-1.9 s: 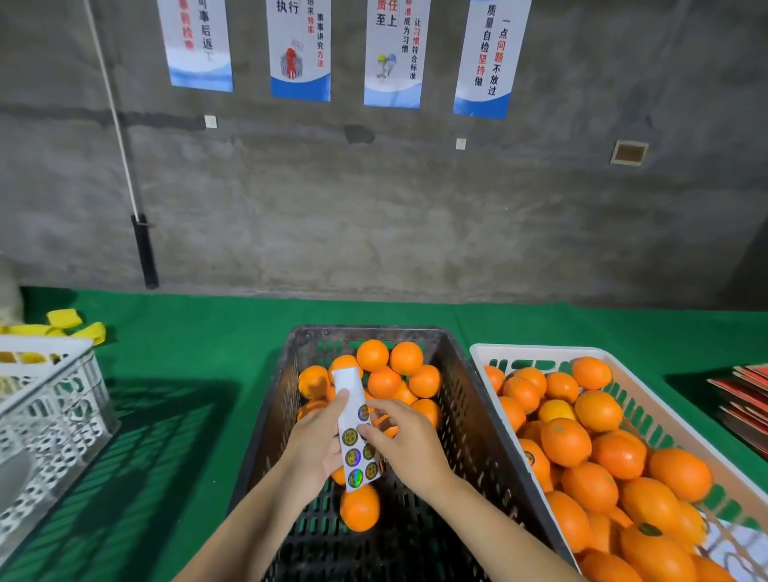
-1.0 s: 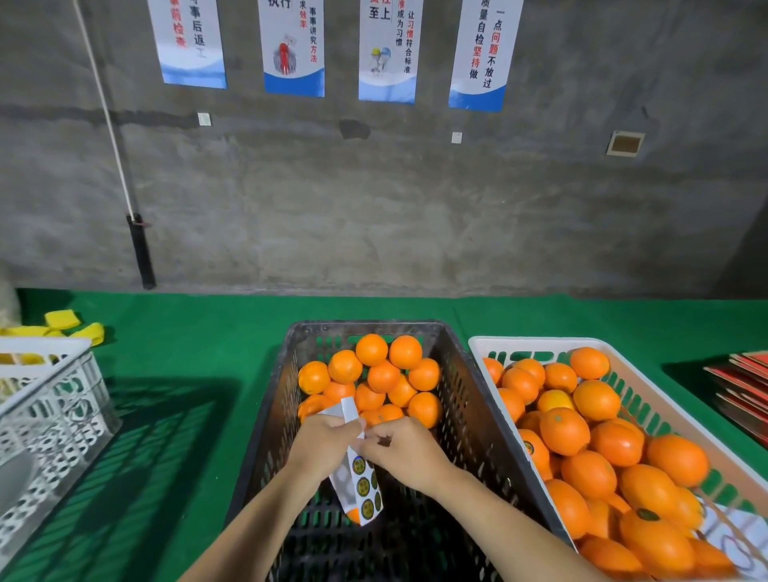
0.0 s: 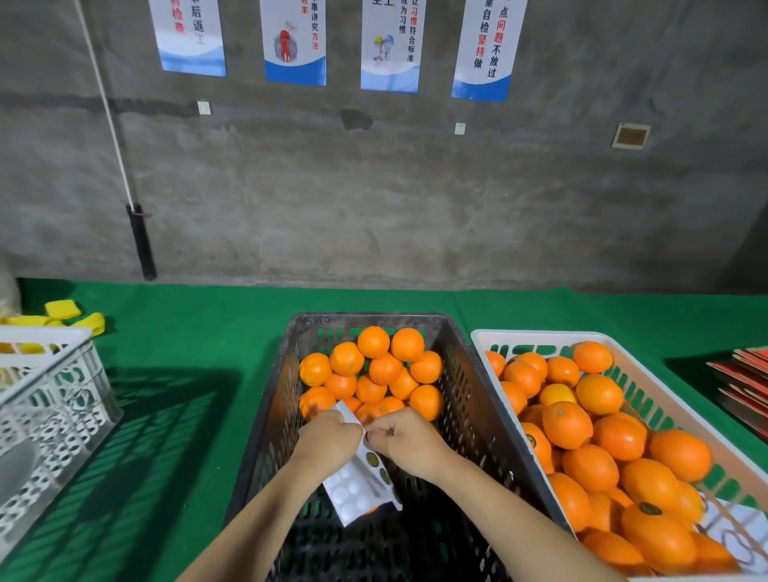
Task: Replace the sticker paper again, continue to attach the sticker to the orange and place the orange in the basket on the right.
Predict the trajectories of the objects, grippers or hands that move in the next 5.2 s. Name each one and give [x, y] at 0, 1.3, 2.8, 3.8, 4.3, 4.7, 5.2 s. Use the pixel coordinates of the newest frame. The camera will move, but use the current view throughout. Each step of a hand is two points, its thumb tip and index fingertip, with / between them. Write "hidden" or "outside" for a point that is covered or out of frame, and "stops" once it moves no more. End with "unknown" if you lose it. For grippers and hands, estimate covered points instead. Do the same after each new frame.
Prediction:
sticker sheet: [359, 476] [348, 413] [330, 421] [353, 430] [356, 413] [362, 433] [370, 448]
orange: [362, 497] [362, 497] [357, 488] [542, 376] [611, 480] stops
left hand: [356, 432]/[334, 433] [330, 388]/[322, 415] [328, 389]/[322, 413] [347, 392]/[338, 413] [340, 391]/[352, 384] [340, 409]/[359, 408] [373, 404]/[369, 386]
right hand: [369, 438]/[395, 451] [385, 441]/[396, 457] [359, 512]/[363, 466] [556, 374]/[526, 385] [436, 358]/[428, 362] [389, 388]/[381, 376] [380, 401]/[371, 407]

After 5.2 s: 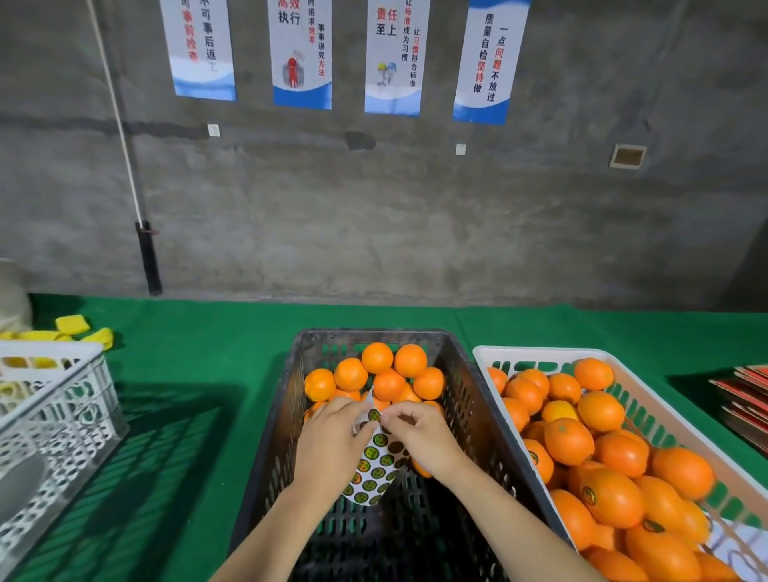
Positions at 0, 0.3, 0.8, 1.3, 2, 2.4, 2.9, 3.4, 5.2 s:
sticker sheet: [374, 462] [377, 463] [378, 468] [378, 476] [371, 478] [373, 474] [372, 470] [390, 424] hidden
orange: [350, 374] [350, 374] [350, 374] [350, 374] [350, 374] [350, 374] [350, 374] [380, 356] [537, 390]
left hand: [377, 418]/[373, 401] [372, 425]/[376, 418] [374, 420]/[373, 418] [364, 415]/[358, 429] [361, 410]/[356, 415] [362, 462]/[368, 447] [357, 376]/[359, 386] [379, 354]/[371, 368] [544, 402]/[531, 371]
right hand: [384, 416]/[375, 422] [381, 420]/[372, 424] [384, 422]/[369, 427] [381, 417]/[370, 423] [376, 422]/[364, 428] [377, 418]/[369, 432] [396, 457]/[396, 467] [418, 420]/[407, 408] unknown

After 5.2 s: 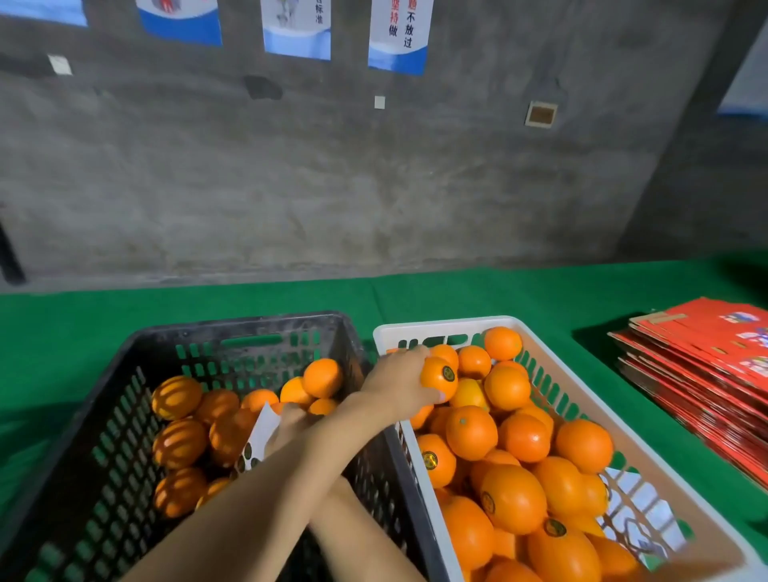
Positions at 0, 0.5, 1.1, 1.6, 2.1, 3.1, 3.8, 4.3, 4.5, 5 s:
sticker sheet: hidden [256, 460] [174, 469] [197, 466] [200, 467] [202, 417] [204, 412] [208, 413] [209, 416] [182, 414]
orange: [437, 378] [425, 412] stops
orange: hidden hidden [227, 559] [227, 559] [227, 559] [227, 559] [227, 559] [230, 559] [232, 558] [265, 390]
left hand: [444, 393]/[432, 355] [302, 345]/[286, 325] [174, 422]/[165, 450] [201, 418]/[206, 427] [215, 417]/[217, 421] [191, 413]/[189, 401] [190, 410]/[185, 394] [193, 412]/[188, 402] [194, 415]/[190, 403] [161, 403]/[177, 416]

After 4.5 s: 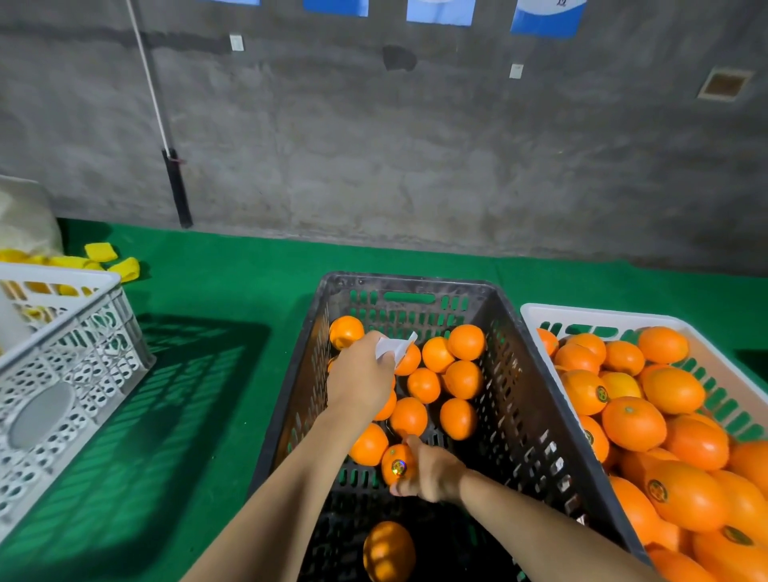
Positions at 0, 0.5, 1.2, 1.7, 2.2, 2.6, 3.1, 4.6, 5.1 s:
sticker sheet: [394, 349] [386, 341] [399, 378] [396, 382] [382, 371] [380, 368] [369, 366] stops
orange: [400, 466] [456, 335] [641, 357] stops
orange: [389, 552] [389, 552] [389, 552] [389, 552] [389, 552] [389, 552] [389, 552] [375, 581] [383, 500]
left hand: [386, 345]/[377, 335] [375, 329]/[379, 342] [375, 334]/[389, 352] [380, 340]/[388, 351] [385, 355]/[389, 341] [370, 358]/[384, 347] [358, 357]/[364, 354] [361, 347]/[369, 337] [355, 342]/[361, 338]
right hand: [388, 488]/[404, 437] [466, 317]/[439, 350] [535, 306]/[519, 305] [397, 366]/[398, 367] [404, 357]/[395, 359] [415, 353]/[409, 356] [388, 501]/[390, 498] [360, 565]/[375, 559] [369, 483]/[389, 490]

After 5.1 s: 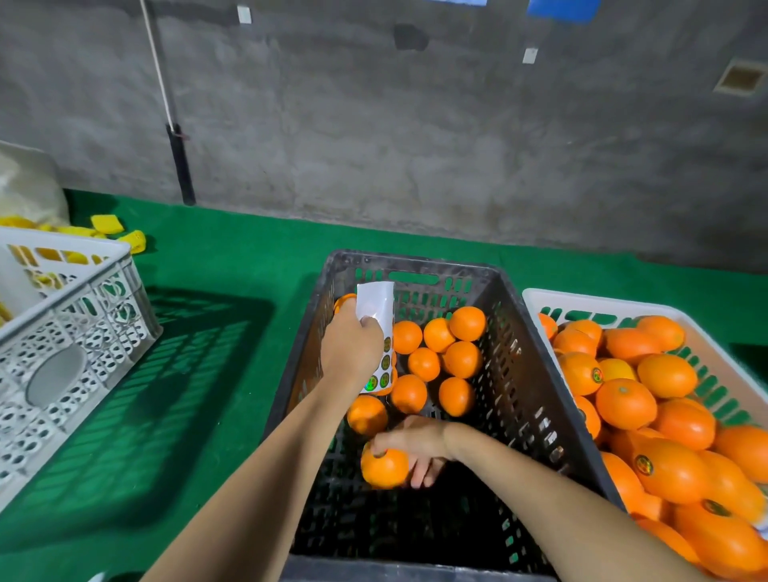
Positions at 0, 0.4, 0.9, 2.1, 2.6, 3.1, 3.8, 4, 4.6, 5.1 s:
sticker sheet: [378, 336] [377, 318] [384, 330] [396, 318] [400, 325] [390, 330] [370, 301] [370, 300] [377, 298] [377, 296]
orange: [384, 464] [443, 335] [582, 308] [610, 356] stops
left hand: [362, 316]/[367, 313] [341, 314]/[347, 310] [365, 320]/[380, 312] [384, 299]/[408, 321] [392, 302]/[411, 326] [387, 306]/[390, 334] [371, 312]/[368, 327] [374, 314]/[373, 327] [379, 314]/[378, 333] [377, 314]/[378, 334]
right hand: [370, 451]/[388, 459] [448, 319]/[430, 349] [595, 307]/[559, 315] [405, 334]/[409, 313] [401, 338]/[401, 327] [402, 341]/[401, 339] [455, 362]/[454, 355] [466, 362]/[466, 352] [455, 357]/[453, 361] [455, 369]/[456, 370]

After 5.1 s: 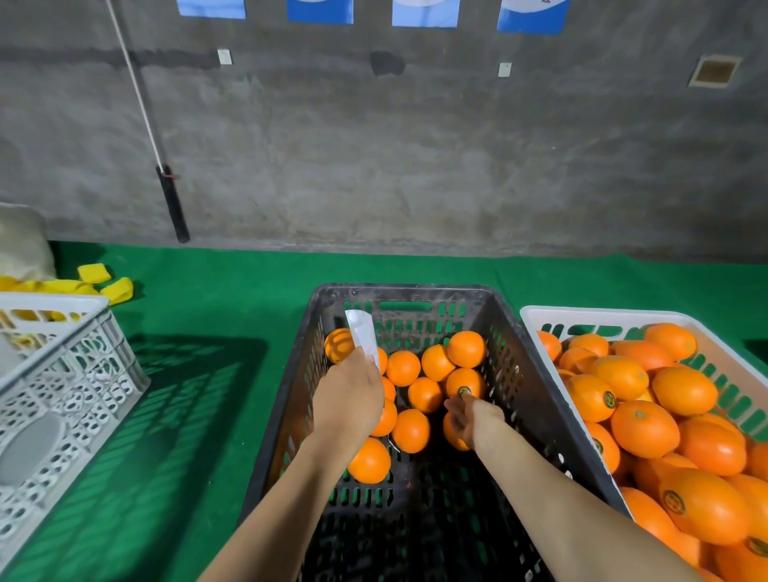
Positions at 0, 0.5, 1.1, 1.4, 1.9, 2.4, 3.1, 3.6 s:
sticker sheet: [362, 336] [365, 337] [368, 338] [372, 380] [388, 384] [389, 381] [391, 374] [395, 368]
orange: [463, 385] [462, 385] [452, 391] [447, 353] [643, 385] [690, 397] stops
left hand: [365, 354]/[366, 377] [365, 355]/[363, 373] [370, 356]/[370, 380] [355, 353]/[362, 373] [373, 359]/[379, 364] [376, 359]/[386, 362] [387, 375]/[402, 377] [390, 365]/[407, 358]
right hand: [456, 400]/[457, 400] [450, 382]/[446, 400] [437, 382]/[453, 404] [454, 332]/[441, 365] [623, 366]/[562, 350] [410, 381]/[405, 375] [410, 382]/[407, 371] [406, 383]/[405, 379]

